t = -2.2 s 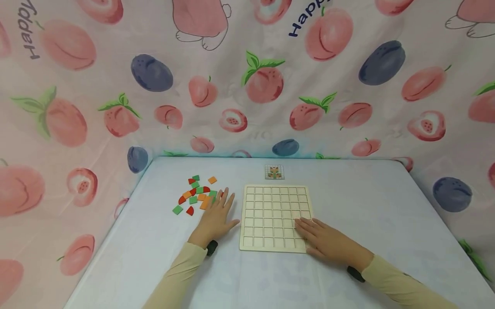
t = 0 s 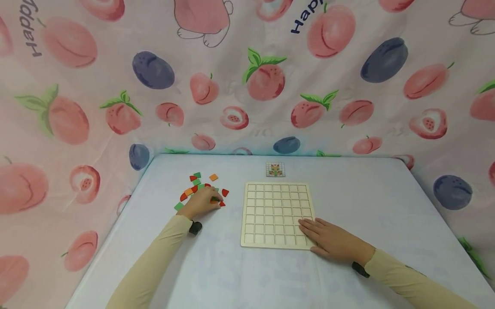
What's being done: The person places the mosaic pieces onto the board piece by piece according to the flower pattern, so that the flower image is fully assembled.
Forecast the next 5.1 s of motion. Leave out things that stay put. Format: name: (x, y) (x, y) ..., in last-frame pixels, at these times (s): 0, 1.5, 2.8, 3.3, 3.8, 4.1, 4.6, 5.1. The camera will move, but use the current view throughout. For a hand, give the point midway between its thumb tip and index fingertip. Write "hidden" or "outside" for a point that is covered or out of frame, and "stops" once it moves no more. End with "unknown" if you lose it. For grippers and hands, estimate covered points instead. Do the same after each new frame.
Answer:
small red triangle mosaic piece: (223, 203) (250, 192) (234, 201) (235, 201) stops
left hand: (224, 205) (251, 194) (234, 202) (236, 201) stops

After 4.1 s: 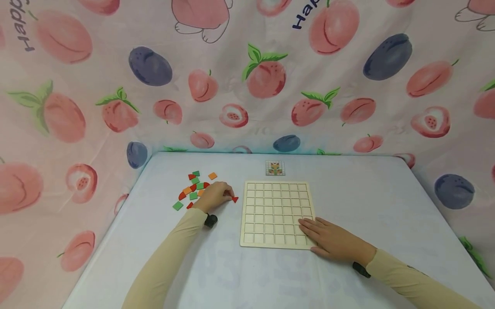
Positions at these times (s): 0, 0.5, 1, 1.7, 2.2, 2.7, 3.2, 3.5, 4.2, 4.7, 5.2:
small red triangle mosaic piece: (235, 199) (235, 198) (235, 196) (256, 186) (270, 186) (276, 192) stops
left hand: (235, 198) (237, 201) (237, 197) (258, 187) (272, 187) (278, 193) (278, 193) (277, 192) (277, 190) (276, 189) (249, 184)

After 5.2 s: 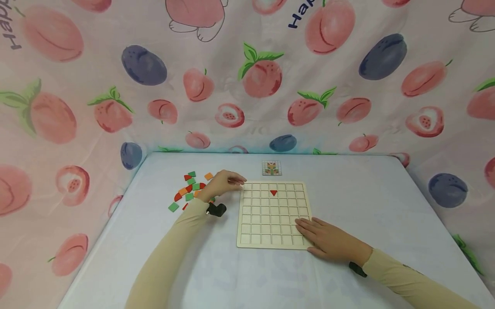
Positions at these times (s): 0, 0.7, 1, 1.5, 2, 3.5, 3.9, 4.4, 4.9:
red quarter-circle mosaic piece: (220, 192) (220, 192) (220, 191) (223, 194) (227, 196) (229, 200) (231, 198) (250, 191) (261, 193)
left hand: (245, 185) (223, 192) (222, 192) (224, 192) (227, 195) (231, 200) (233, 197) (251, 190) (263, 193)

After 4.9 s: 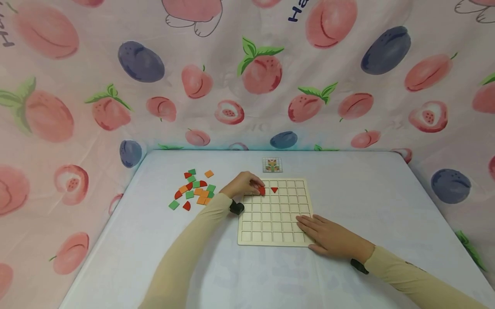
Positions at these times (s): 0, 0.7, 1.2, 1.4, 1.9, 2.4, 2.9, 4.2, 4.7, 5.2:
left hand: (263, 190) (266, 190) (265, 192) (264, 192) (256, 190) (232, 187) (213, 189) (190, 204) (195, 204) (197, 204)

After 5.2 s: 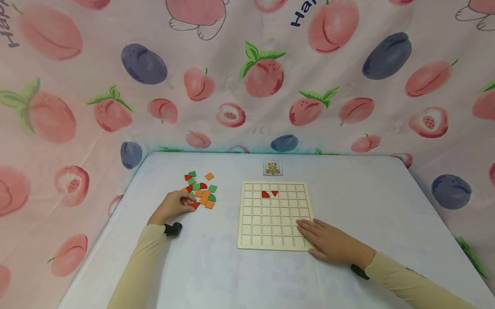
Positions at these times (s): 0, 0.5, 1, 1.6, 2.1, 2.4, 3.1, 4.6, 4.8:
red quarter-circle mosaic piece: (195, 205) (198, 207) (201, 209) (204, 210) (211, 204) (224, 199) (262, 190) (284, 194) (284, 194)
left hand: (197, 206) (199, 209) (203, 210) (206, 212) (212, 205) (226, 200) (264, 191) (286, 194) (286, 194)

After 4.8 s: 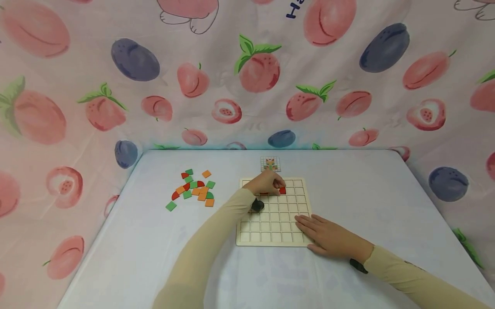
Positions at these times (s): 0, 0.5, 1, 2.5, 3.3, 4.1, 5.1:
orange square mosaic piece: (210, 203) (210, 203) hidden (210, 203) (212, 204) (212, 205) (235, 196)
left hand: (284, 191) (285, 189) (258, 188) (211, 201) (214, 205) (213, 206) (235, 196)

